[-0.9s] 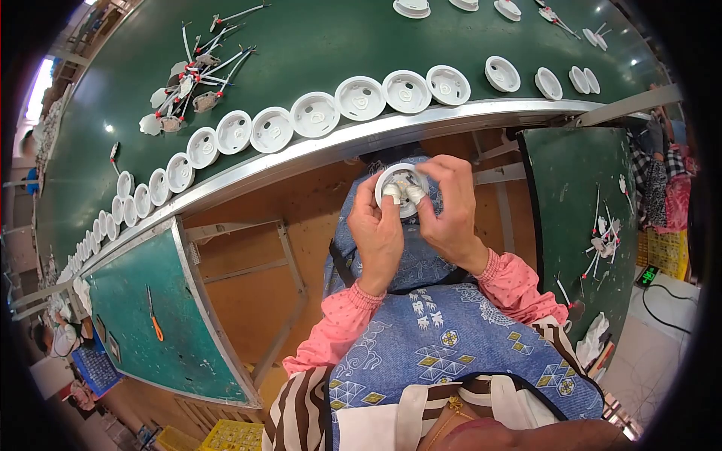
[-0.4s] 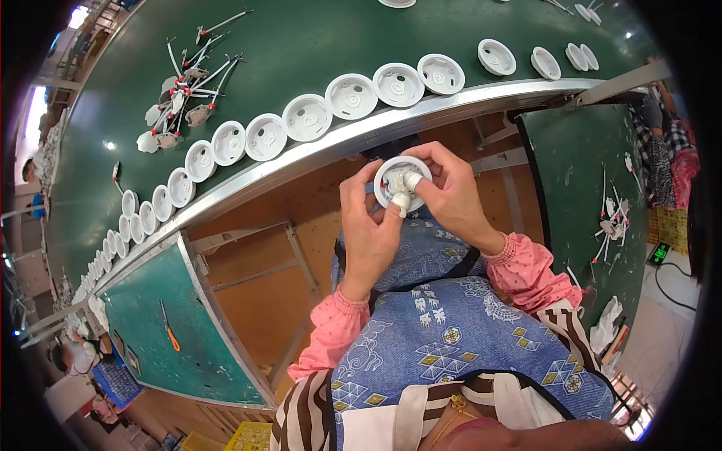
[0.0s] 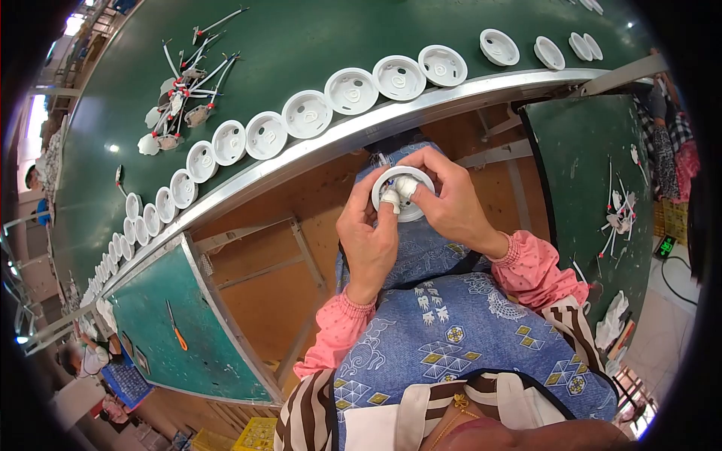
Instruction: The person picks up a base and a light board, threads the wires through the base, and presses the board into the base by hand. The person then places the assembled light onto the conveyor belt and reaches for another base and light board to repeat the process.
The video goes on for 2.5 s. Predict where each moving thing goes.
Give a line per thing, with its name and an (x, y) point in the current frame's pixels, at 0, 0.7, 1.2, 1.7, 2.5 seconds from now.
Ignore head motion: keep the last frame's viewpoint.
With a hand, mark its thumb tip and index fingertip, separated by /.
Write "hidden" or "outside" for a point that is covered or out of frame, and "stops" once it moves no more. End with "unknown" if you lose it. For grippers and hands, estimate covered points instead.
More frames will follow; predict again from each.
white round base with light board: (403, 194) (400, 193) (391, 205) (381, 205) (372, 209)
left hand: (392, 195)/(386, 170) (392, 197)/(388, 169) (375, 204)/(376, 177) (365, 203)/(368, 174) (362, 207)/(355, 176)
right hand: (409, 185)/(404, 172) (408, 182)/(402, 173) (396, 197)/(387, 183) (387, 196)/(380, 184) (381, 199)/(370, 186)

